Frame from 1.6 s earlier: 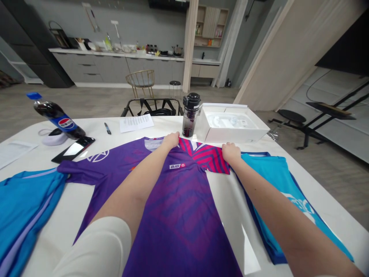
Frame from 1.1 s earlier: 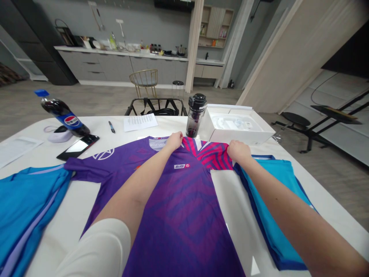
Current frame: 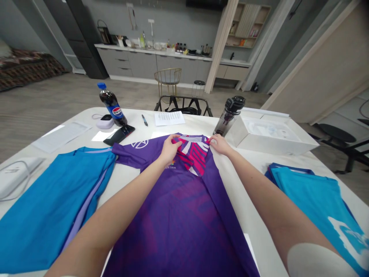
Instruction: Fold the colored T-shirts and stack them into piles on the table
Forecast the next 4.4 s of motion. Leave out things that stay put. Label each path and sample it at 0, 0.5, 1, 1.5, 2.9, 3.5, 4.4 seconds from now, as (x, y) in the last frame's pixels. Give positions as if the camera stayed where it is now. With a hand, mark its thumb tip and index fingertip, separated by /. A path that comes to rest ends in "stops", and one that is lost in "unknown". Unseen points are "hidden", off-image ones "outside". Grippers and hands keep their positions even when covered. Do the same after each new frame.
purple T-shirt with pink pattern: (179, 202) (176, 201) (176, 203) (176, 202) (172, 227) (171, 225) (179, 225)
left hand: (180, 142)/(179, 136) (166, 149)/(165, 143) (158, 154)/(159, 144) (157, 145)/(157, 138) outside outside (187, 163)/(185, 156)
right hand: (211, 143)/(208, 141) (207, 139)/(206, 138) (203, 136)/(204, 133) (206, 135)/(208, 136) outside outside (222, 221)/(220, 219)

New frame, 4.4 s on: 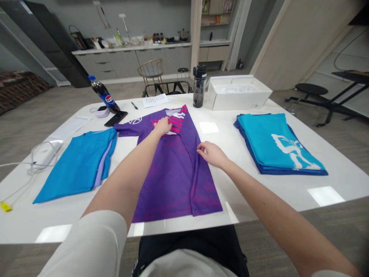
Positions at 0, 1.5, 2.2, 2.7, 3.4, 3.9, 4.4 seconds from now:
purple T-shirt with pink pattern: (172, 163) (167, 162) (164, 156) (163, 159) (165, 161) (164, 152) (158, 146)
left hand: (171, 124)/(170, 121) (176, 135)/(179, 131) (191, 186)/(195, 185) (187, 214)/(187, 211) (128, 124)/(128, 122) (128, 122)/(124, 123) (126, 102)/(122, 108)
right hand: (198, 150)/(198, 151) (178, 118)/(178, 115) (207, 182)/(205, 177) (202, 185)/(202, 181) (148, 127)/(149, 128) (142, 116)/(143, 115) (142, 110)/(142, 111)

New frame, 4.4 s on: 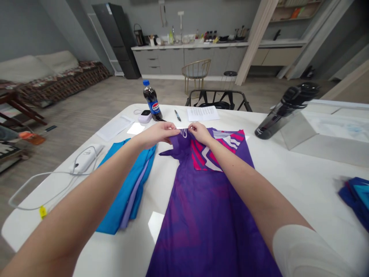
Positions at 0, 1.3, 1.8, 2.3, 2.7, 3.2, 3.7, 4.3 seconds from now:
purple T-shirt with pink pattern: (206, 196) (219, 204) (221, 205) (225, 222) (230, 230) (233, 251) (238, 248) (243, 253)
left hand: (183, 131)/(174, 135) (206, 128)/(205, 128) (217, 144)/(219, 138) (223, 187)/(219, 171) (209, 210)/(203, 200) outside outside outside
right hand: (190, 130)/(188, 130) (240, 140)/(242, 141) (242, 145)/(242, 139) (237, 194)/(236, 179) (229, 196)/(222, 185) (213, 211)/(210, 207) (238, 218)/(232, 212) (247, 247)/(236, 236)

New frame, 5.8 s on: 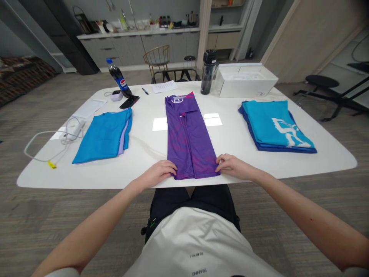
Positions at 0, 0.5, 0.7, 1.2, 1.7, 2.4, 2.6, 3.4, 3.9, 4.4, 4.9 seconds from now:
purple T-shirt with pink pattern: (189, 136) (187, 136) (186, 130) (183, 114) (183, 121) (182, 117) (182, 117) (182, 117) (182, 120) (187, 141) (188, 146)
left hand: (174, 174)/(177, 177) (172, 155)/(174, 155) (171, 121)/(171, 121) (168, 90)/(170, 90) (164, 100)/(163, 98) (180, 107)/(180, 103) (182, 117)/(182, 112) (179, 135)/(179, 127) (163, 137)/(166, 138) (167, 155)/(166, 154) (168, 122)/(165, 120)
right hand: (219, 170)/(216, 173) (212, 156)/(211, 157) (202, 121)/(203, 123) (191, 89)/(193, 91) (195, 97)/(197, 99) (187, 107)/(187, 103) (183, 116)/(183, 111) (194, 130)/(192, 125) (204, 132)/(206, 136) (211, 153)/(215, 156) (197, 119)/(203, 120)

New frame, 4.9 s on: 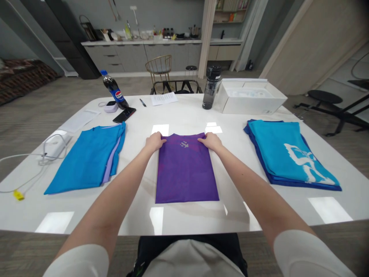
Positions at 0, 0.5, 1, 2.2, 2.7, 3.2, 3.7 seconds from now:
purple T-shirt with pink pattern: (186, 168) (187, 166) (239, 181) (290, 156) stops
blue T-shirt with small chest logos: (86, 158) (86, 158) (86, 158) (86, 158) (86, 158) (89, 161) (75, 161)
left hand: (165, 140)/(162, 137) (166, 138)/(166, 138) (207, 141)/(203, 140) (237, 147)/(241, 143) (158, 150)/(161, 147) (94, 147)/(94, 148) (79, 140)/(83, 141)
right hand: (198, 139)/(204, 139) (204, 136)/(204, 136) (298, 169)/(292, 164) (258, 142)/(255, 140) (177, 157)/(176, 158) (138, 154)/(139, 156) (140, 158)/(140, 160)

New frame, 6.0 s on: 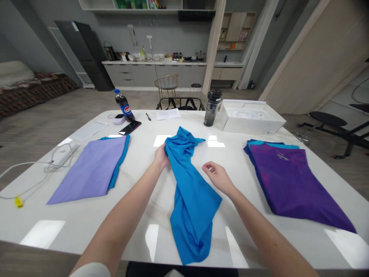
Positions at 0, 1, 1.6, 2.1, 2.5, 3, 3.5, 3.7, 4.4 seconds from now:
blue T-shirt with small chest logos: (191, 189) (184, 187) (182, 186) (185, 175) (183, 177) (186, 174) (186, 171) (185, 172) (184, 173)
right hand: (203, 167)/(203, 170) (187, 148)/(189, 148) (169, 148)/(169, 149) (234, 154)/(235, 151) (196, 143)/(196, 140) (197, 134)/(200, 129) (216, 137)/(222, 137) (227, 143)/(230, 143) (214, 135)/(216, 136)

